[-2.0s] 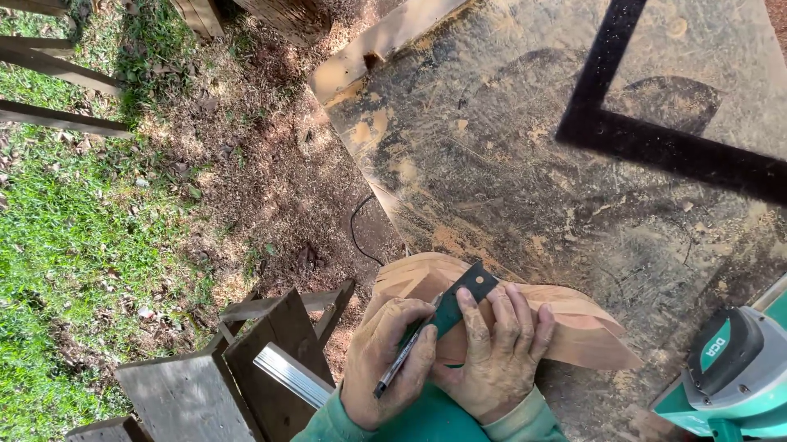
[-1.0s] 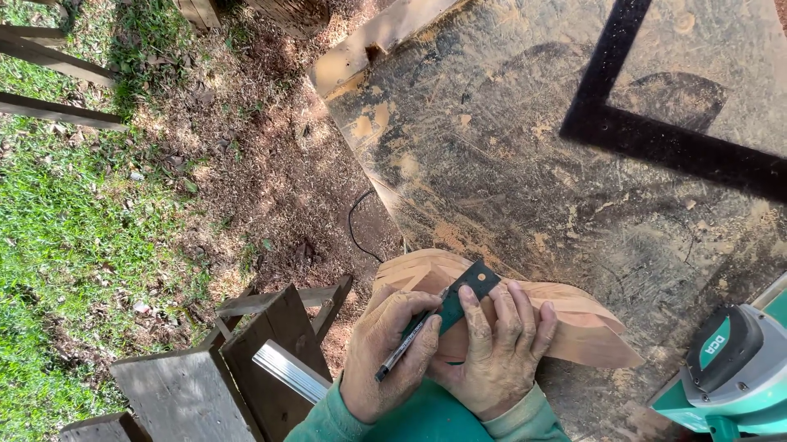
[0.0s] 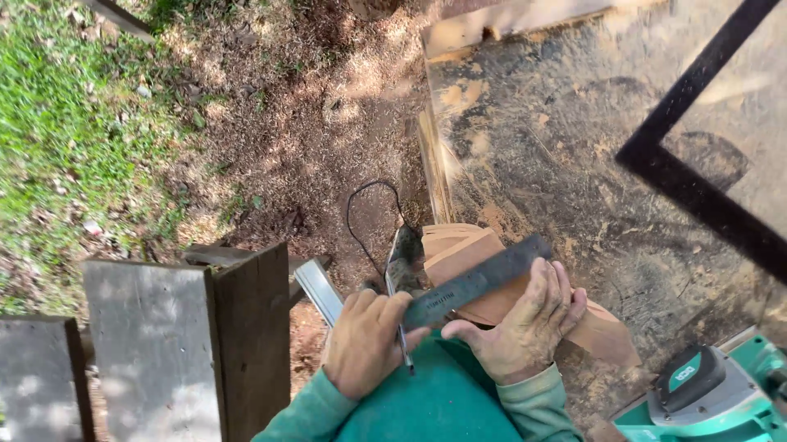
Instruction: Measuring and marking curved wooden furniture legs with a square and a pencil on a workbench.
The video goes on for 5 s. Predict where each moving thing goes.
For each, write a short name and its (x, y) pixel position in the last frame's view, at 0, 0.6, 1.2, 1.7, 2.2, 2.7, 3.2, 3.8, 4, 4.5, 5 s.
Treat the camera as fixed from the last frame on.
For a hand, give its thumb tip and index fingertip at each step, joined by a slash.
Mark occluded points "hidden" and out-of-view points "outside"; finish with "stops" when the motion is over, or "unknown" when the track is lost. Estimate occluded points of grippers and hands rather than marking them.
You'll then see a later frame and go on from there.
steel try square with aluminium handle: (424, 309) (284, 287) (314, 298) (320, 310) (322, 307) (377, 331) (410, 320) (408, 317) (406, 317) (406, 316) (412, 310)
silver and black marking pencil: (401, 331) (288, 348) (315, 357) (320, 367) (324, 368) (361, 362) (390, 351) (388, 348) (386, 348) (388, 345) (345, 389)
curved wooden furniture leg: (523, 295) (507, 285) (546, 308) (562, 317) (523, 306) (492, 295) (485, 297) stops
left hand: (426, 333)/(407, 298) (307, 333)/(296, 321) (331, 350)/(322, 333) (335, 361)/(327, 344) (337, 358)/(328, 340) (379, 360)/(359, 339) (406, 349)/(384, 330) (404, 347)/(381, 325) (403, 346)/(380, 322) (405, 343)/(381, 324) (373, 362)/(355, 320)
right hand: (437, 328)/(532, 262) (481, 346)/(530, 255) (553, 371)/(537, 279) (569, 367)/(549, 283) (490, 342)/(529, 268) (440, 336)/(492, 248) (425, 315)/(476, 259) (418, 316)/(475, 254) (416, 316)/(475, 254) (417, 315)/(474, 253) (413, 324)/(474, 253)

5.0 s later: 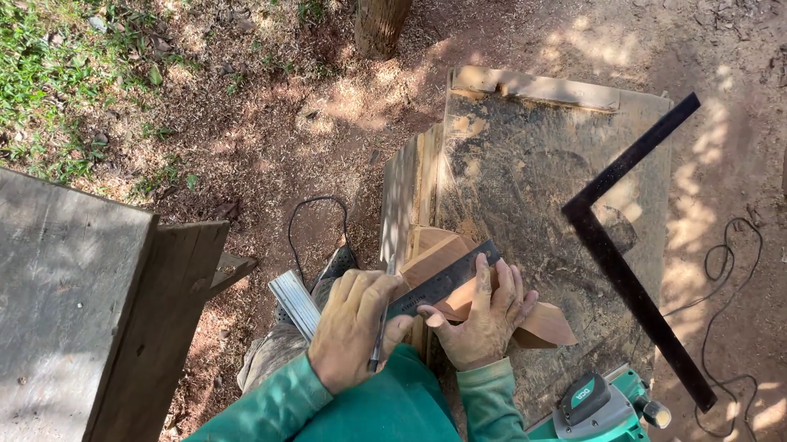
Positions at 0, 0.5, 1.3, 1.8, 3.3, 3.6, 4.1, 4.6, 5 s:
steel try square with aluminium handle: (416, 300) (449, 278) (442, 281) (437, 286) (353, 249) (303, 254) (319, 281) (312, 282) (343, 272)
silver and black marking pencil: (378, 340) (427, 282) (415, 299) (406, 293) (308, 312) (274, 318) (288, 344) (287, 338) (320, 324)
curved wooden furniture leg: (482, 295) (488, 297) (490, 294) (488, 295) (476, 282) (480, 277) (543, 197) (542, 207) (542, 207)
curved wooden furniture leg: (425, 241) (425, 241) (425, 241) (425, 241) (425, 241) (425, 241) (425, 241) (425, 241) (476, 273)
left hand: (410, 317)/(403, 276) (440, 283)/(444, 268) (430, 295)/(432, 285) (417, 292)/(415, 290) (344, 290)/(343, 292) (304, 300)/(298, 299) (312, 319)/(312, 325) (320, 321)/(311, 314) (352, 318)/(345, 307)
right hand: (414, 312)/(481, 259) (423, 305)/(478, 260) (418, 300)/(481, 255) (419, 300)/(483, 253) (417, 316)/(493, 250) (440, 307)/(485, 243) (508, 223)/(557, 166) (481, 250)/(521, 187) (462, 298)/(491, 250)

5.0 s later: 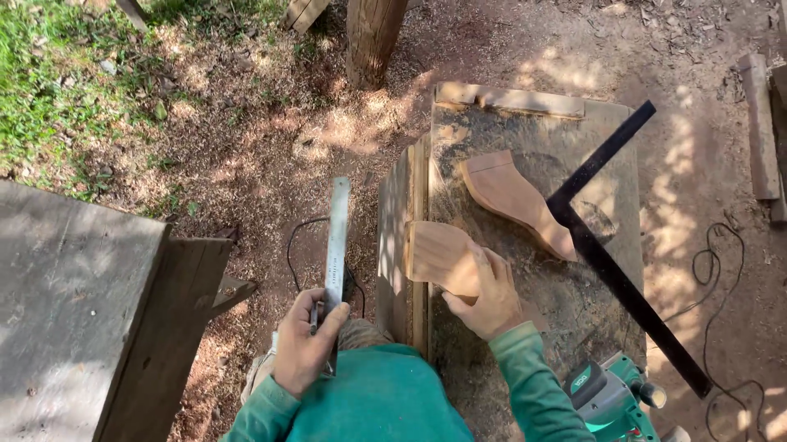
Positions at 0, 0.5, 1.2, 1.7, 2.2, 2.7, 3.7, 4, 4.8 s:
steel try square with aluminium handle: (334, 270) (431, 294) (432, 293) (442, 283) (445, 290) (443, 296) (444, 302) (438, 308) (460, 271)
silver and black marking pencil: (314, 319) (409, 326) (417, 324) (414, 318) (401, 314) (389, 319) (411, 326) (412, 341) (453, 256)
curved wooden furniture leg: (461, 268) (471, 276) (469, 272) (478, 272) (481, 274) (484, 273) (473, 280) (471, 283) (488, 281)
left hand: (344, 312)/(337, 304) (424, 327)/(404, 313) (430, 320)/(412, 298) (436, 324)/(417, 299) (436, 340)/(409, 319) (415, 346)/(401, 335) (442, 347)/(420, 316) (437, 355)/(414, 318) (468, 254)/(467, 240)
right hand: (450, 294)/(472, 244) (459, 291)/(494, 250) (442, 282)/(472, 237) (445, 284)/(475, 237) (442, 292)/(471, 248) (442, 290)/(468, 249) (445, 296)/(475, 251) stops

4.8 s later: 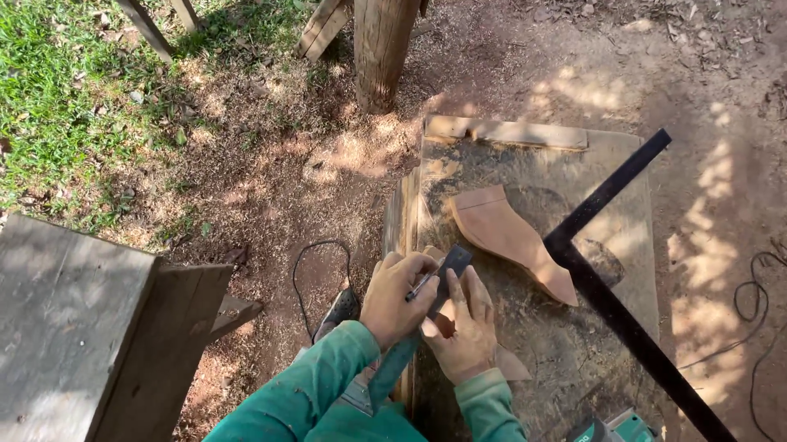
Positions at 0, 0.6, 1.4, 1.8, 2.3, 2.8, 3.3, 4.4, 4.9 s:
steel try square with aluminium handle: (433, 301) (420, 324) (293, 335) (298, 338) (345, 341) (389, 353) (386, 348) (395, 344) (397, 340)
silver and black marking pencil: (418, 287) (402, 335) (277, 382) (281, 391) (311, 381) (359, 387) (356, 357) (334, 359) (338, 351)
curved wooden furniture leg: (461, 313) (454, 321) (458, 327) (458, 343) (468, 326) (461, 329) (455, 324) (473, 332) (476, 331)
left hand: (432, 286)/(433, 271) (404, 330)/(396, 342) (312, 382)/(290, 383) (318, 393)/(296, 390) (342, 399)/(320, 385) (357, 386)/(360, 364) (360, 383)/(361, 361) (360, 392)/(355, 356) (362, 385)/(356, 350)
right hand: (421, 324)/(451, 276) (422, 327)/(449, 281) (454, 332)/(474, 293) (472, 352)/(480, 319) (428, 353)/(434, 343) (417, 337)/(458, 302) (407, 335)/(450, 296) (395, 343)/(449, 306) (396, 341)/(448, 309)

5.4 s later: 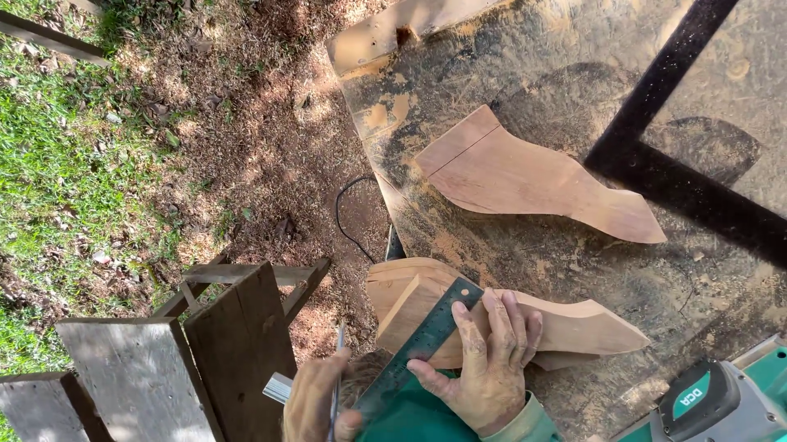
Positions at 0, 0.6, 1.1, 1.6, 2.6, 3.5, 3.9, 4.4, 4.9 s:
steel try square with aluminium handle: (408, 359) (436, 331) (406, 376) (288, 358) (299, 389) (310, 382) (301, 373) (319, 369) (364, 365)
silver and black marking pencil: (336, 381) (400, 356) (353, 427) (293, 434) outside outside (310, 439) (322, 433) (353, 420)
curved wooden furniture leg: (535, 179) (535, 179) (535, 179) (535, 179) (535, 179) (614, 153) (582, 153) hidden hidden
curved wooden furniture leg: (504, 323) (512, 327) (501, 344) (496, 325) (554, 135) (597, 116) (559, 127) (592, 135) (549, 189)
left hand: (366, 409)/(346, 352) (421, 357)/(426, 332) (375, 399)/(371, 374) (326, 420)/(313, 398) (335, 438)/(333, 423) (343, 431)/(342, 418) (336, 427)/(337, 415) (348, 423)/(345, 409) (384, 424)/(363, 400)
right hand: (406, 361)/(459, 304) (413, 361)/(459, 306) (415, 365)/(469, 309) (506, 353)/(531, 283) (584, 161)/(613, 116) (588, 180)/(614, 161) (578, 207)/(628, 212) (602, 192)/(607, 169) (471, 337)/(455, 282)

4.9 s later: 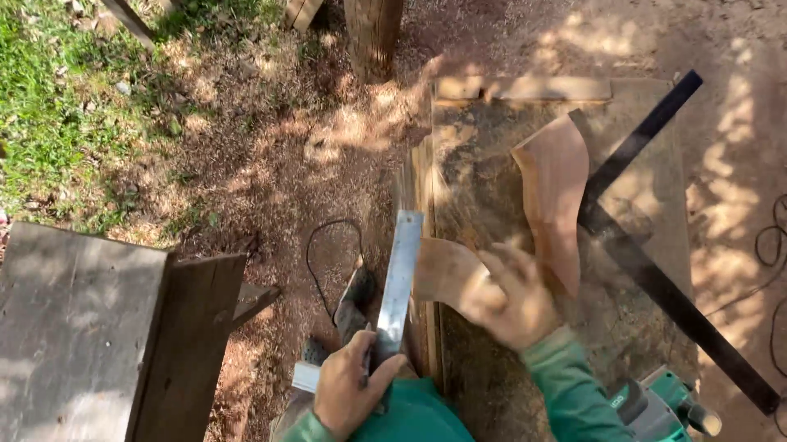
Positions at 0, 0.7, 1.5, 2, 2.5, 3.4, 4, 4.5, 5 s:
steel try square with aluminium handle: (392, 309) (324, 305) (345, 285) (341, 286) (352, 295) (439, 325) (445, 319) (455, 307) (454, 307)
silver and black marking pencil: (366, 359) (315, 368) (329, 347) (325, 346) (332, 351) (419, 360) (419, 356) (420, 319) (412, 321)
curved wooden furniture leg: (467, 280) (467, 280) (462, 310) (511, 282) (504, 313) (473, 308) (492, 295) (533, 250) (528, 251)
left hand: (398, 363)/(378, 345) (351, 352)/(346, 354) (364, 336)/(356, 342) (356, 340)/(350, 338) (367, 346)/(354, 338) (422, 347)/(412, 335) (426, 344)/(417, 330) (439, 342)/(430, 307) (433, 347)/(423, 316)
right hand: (479, 311)/(485, 256) (455, 329)/(502, 275) (456, 358)/(491, 321) (500, 331)/(536, 325) (501, 360)/(506, 327) (465, 308)/(502, 275) (468, 304)/(509, 272) (462, 302)/(502, 274) (459, 303)/(498, 276)

